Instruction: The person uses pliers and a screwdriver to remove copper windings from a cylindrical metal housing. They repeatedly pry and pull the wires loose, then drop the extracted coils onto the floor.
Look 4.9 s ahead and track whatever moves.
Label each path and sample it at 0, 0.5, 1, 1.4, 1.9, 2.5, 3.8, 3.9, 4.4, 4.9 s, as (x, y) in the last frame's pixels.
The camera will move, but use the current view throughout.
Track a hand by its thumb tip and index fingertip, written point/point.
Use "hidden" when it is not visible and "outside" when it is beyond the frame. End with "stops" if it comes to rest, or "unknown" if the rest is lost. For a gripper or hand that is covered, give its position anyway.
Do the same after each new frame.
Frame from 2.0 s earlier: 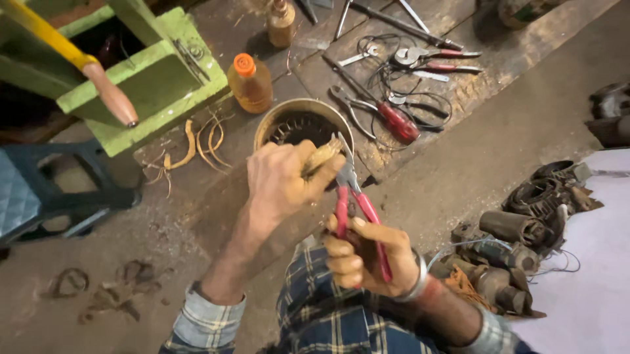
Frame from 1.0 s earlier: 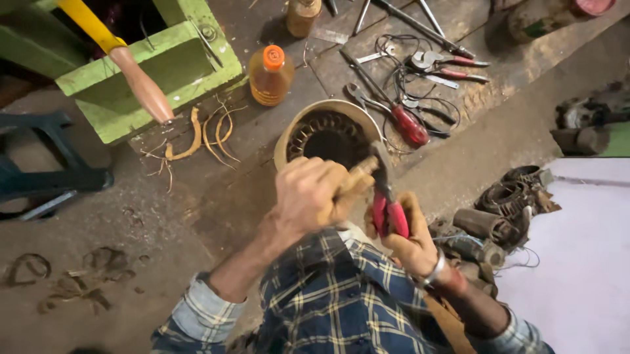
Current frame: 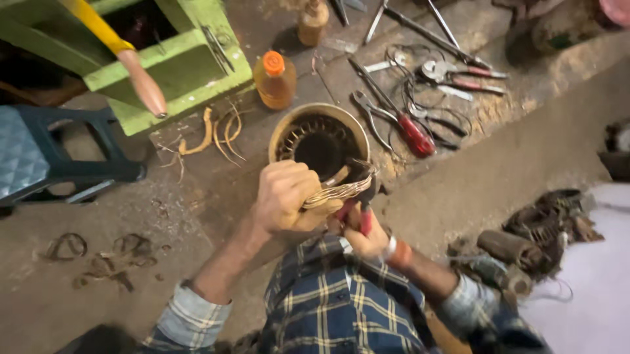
red-handled pliers: (360, 205) (354, 209) (350, 197) (348, 199) (331, 196) (380, 183) (381, 174) (382, 180) (373, 208) (370, 222)
bundle of copper wire: (337, 192) (335, 160) (327, 170) (321, 128) (310, 156) (340, 146) (330, 110) (334, 105) (356, 126) (372, 133)
left hand: (341, 204)/(309, 202) (333, 169)/(307, 181) (325, 186)/(306, 178) (309, 147)/(306, 152) (298, 179)/(292, 168) (331, 172)/(308, 174) (354, 172)/(323, 112) (356, 165)/(325, 109) (359, 188)/(337, 131) (361, 198)/(324, 141)
right hand: (346, 231)/(331, 199) (370, 259)/(328, 224) (347, 244)/(324, 215) (372, 240)/(324, 205) (334, 250)/(314, 219) (403, 227)/(367, 210) (420, 196)/(394, 153) (419, 197)/(385, 159) (435, 254)/(415, 239) (406, 272)/(413, 256)

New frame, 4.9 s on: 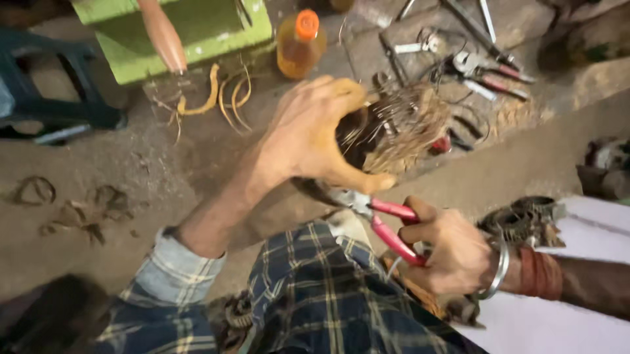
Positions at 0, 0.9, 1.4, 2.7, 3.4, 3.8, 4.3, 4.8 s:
red-handled pliers: (376, 214) (376, 180) (388, 212) (383, 212) (370, 188) (405, 125) (383, 128) (384, 140)
bundle of copper wire: (406, 126) (372, 73) (397, 77) (435, 83) (436, 74) (375, 132) (290, 213) (251, 221)
left hand: (382, 194)/(348, 126) (357, 142)/(337, 120) (387, 148)/(364, 131) (432, 163)/(391, 134) (502, 65)/(483, 63) (580, 38)/(518, 29) (211, 274)/(260, 271) (200, 293)/(200, 281)
right hand: (406, 269)/(416, 255) (416, 216)/(402, 185) (410, 263)/(413, 254) (377, 245)/(380, 241) (371, 213)/(370, 211) (406, 180)/(419, 146) (386, 130)/(388, 106) (306, 217)/(297, 208)

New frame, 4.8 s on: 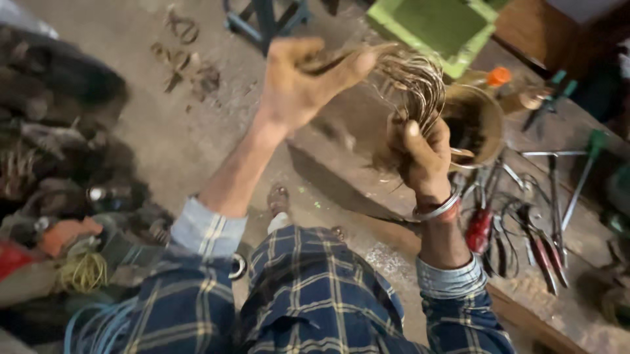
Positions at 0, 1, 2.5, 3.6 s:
red-handled pliers: (443, 204) (446, 203) (446, 203) (490, 206)
bundle of copper wire: (406, 87) (308, 93) hidden hidden
left hand: (364, 67)/(328, 90) (307, 51)/(300, 76) (289, 84)/(286, 82) (422, 154)/(452, 113)
right hand: (422, 126)/(402, 134) (316, 108)/(332, 112) (382, 223)/(387, 218) (449, 265)/(444, 225)

